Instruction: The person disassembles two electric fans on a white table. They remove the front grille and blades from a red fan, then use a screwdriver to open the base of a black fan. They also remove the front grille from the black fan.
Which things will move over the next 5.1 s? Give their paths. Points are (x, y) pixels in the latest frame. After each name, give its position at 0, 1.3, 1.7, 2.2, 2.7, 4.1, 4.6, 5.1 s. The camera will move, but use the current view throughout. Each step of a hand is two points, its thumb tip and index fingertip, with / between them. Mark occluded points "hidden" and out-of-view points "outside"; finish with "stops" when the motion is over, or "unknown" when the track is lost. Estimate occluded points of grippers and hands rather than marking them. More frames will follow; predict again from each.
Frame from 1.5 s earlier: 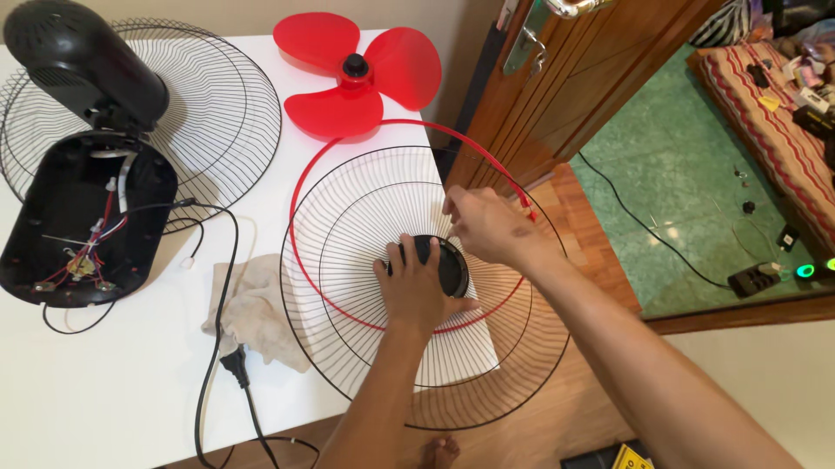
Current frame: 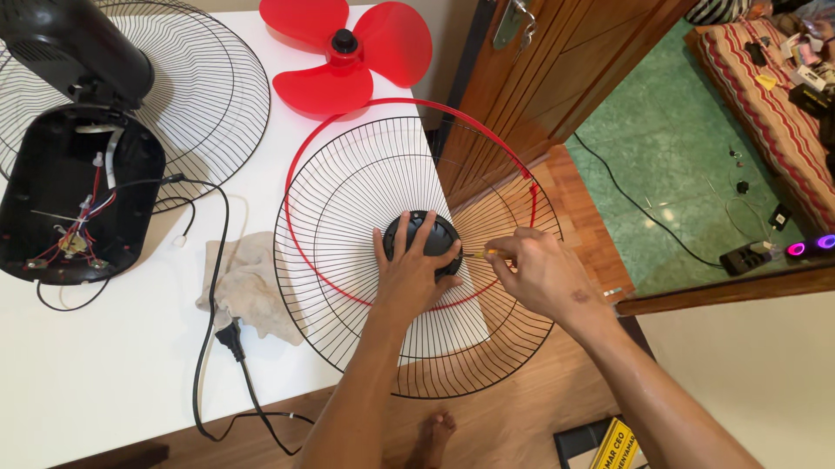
black wire front fan grille with center cap: (420, 248) (419, 247) (421, 248) (426, 258) stops
yellow-handled screwdriver: (488, 253) (474, 257) (482, 244) (472, 216) (452, 224) (457, 227) (460, 213) (459, 213)
left hand: (464, 287)/(460, 250) (464, 287)/(460, 249) (464, 285)/(459, 246) (463, 298)/(457, 244) (471, 287)/(447, 237) stops
right hand: (490, 255)/(490, 247) (494, 267)/(474, 251) (472, 243)/(483, 221) (475, 227)/(484, 209) (454, 227)/(467, 217) (459, 220)/(466, 206) (463, 214)/(467, 199) (460, 210)/(471, 206)

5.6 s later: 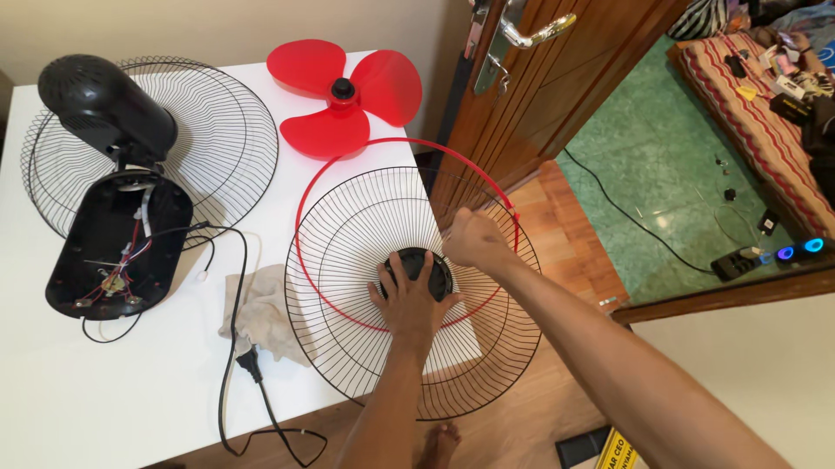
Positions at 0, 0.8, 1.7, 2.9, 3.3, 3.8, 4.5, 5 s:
yellow-handled screwdriver: (446, 244) (463, 241) (480, 283) (460, 267) (451, 261) (454, 256) (448, 255) (446, 255)
left hand: (463, 300)/(427, 256) (444, 273)/(414, 252) (464, 293)/(450, 267) (459, 294)/(450, 266) (457, 293)/(448, 263) stops
right hand: (449, 241)/(462, 231) (455, 243)/(473, 245) (477, 288)/(475, 278) (463, 266)/(481, 260) (458, 258)/(463, 248) (455, 257)/(464, 242) (446, 258)/(452, 250) (452, 259)/(456, 253)

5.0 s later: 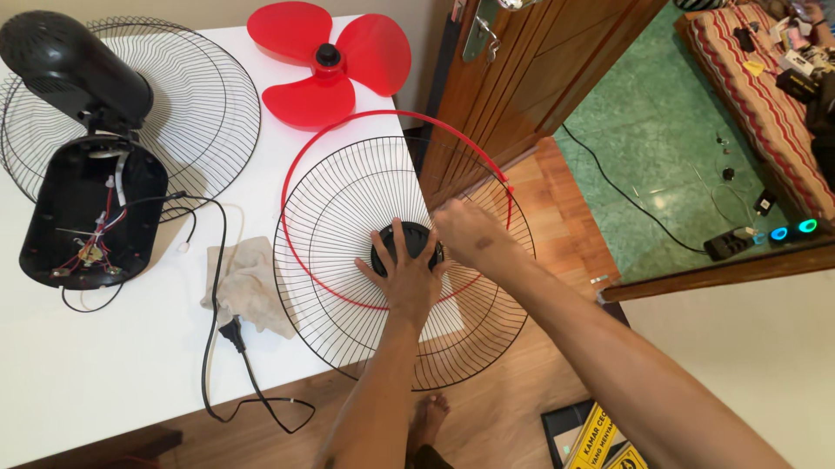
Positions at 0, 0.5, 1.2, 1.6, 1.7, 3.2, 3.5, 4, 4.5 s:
yellow-handled screwdriver: (437, 231) (449, 249) (471, 245) (457, 272) (453, 274) (431, 263) (434, 269) (441, 262) (434, 272)
left hand: (449, 266)/(436, 235) (449, 268)/(435, 238) (424, 287)/(416, 245) (429, 293)/(416, 274) (430, 291)/(417, 273) (433, 280)/(422, 275) (433, 278)/(423, 275) (434, 278)/(422, 271) (433, 278)/(413, 263)
right hand: (443, 235)/(448, 229) (450, 249)/(461, 237) (461, 244)/(467, 241) (456, 276)/(454, 261) (454, 281)/(452, 269) (433, 256)/(443, 258) (439, 270)/(444, 255) (440, 264)/(449, 250) (434, 267)/(444, 254)

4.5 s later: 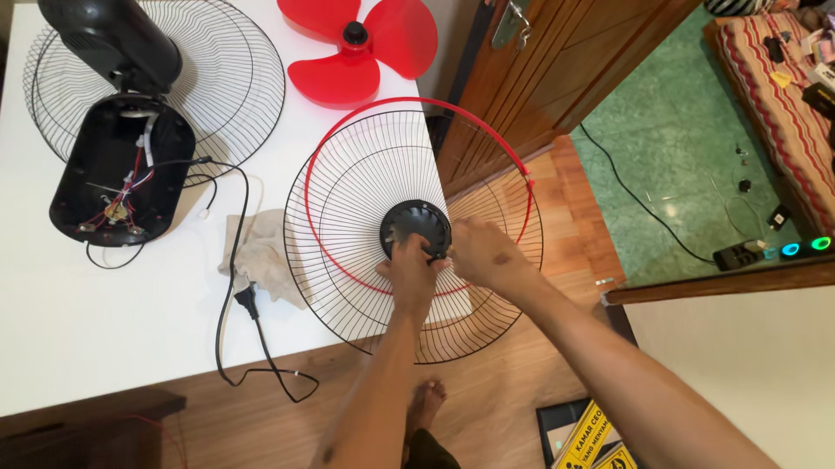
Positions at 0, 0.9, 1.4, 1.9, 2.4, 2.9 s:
black wire front fan grille with center cap: (415, 233) (413, 232) (411, 236) (422, 250) (456, 215) (452, 132)
yellow-handled screwdriver: (450, 255) (446, 257) (450, 255) (543, 222) (645, 141) (605, 138)
left hand: (448, 262)/(429, 246) (447, 261)/(427, 246) (445, 265)/(426, 250) (439, 274)/(418, 253) (460, 296)/(472, 263) (253, 120)/(233, 53)
right hand: (451, 250)/(461, 239) (448, 251)/(462, 251) (457, 249)/(470, 254) (515, 244)/(546, 240) (591, 145)/(600, 168) (578, 133)/(565, 154)

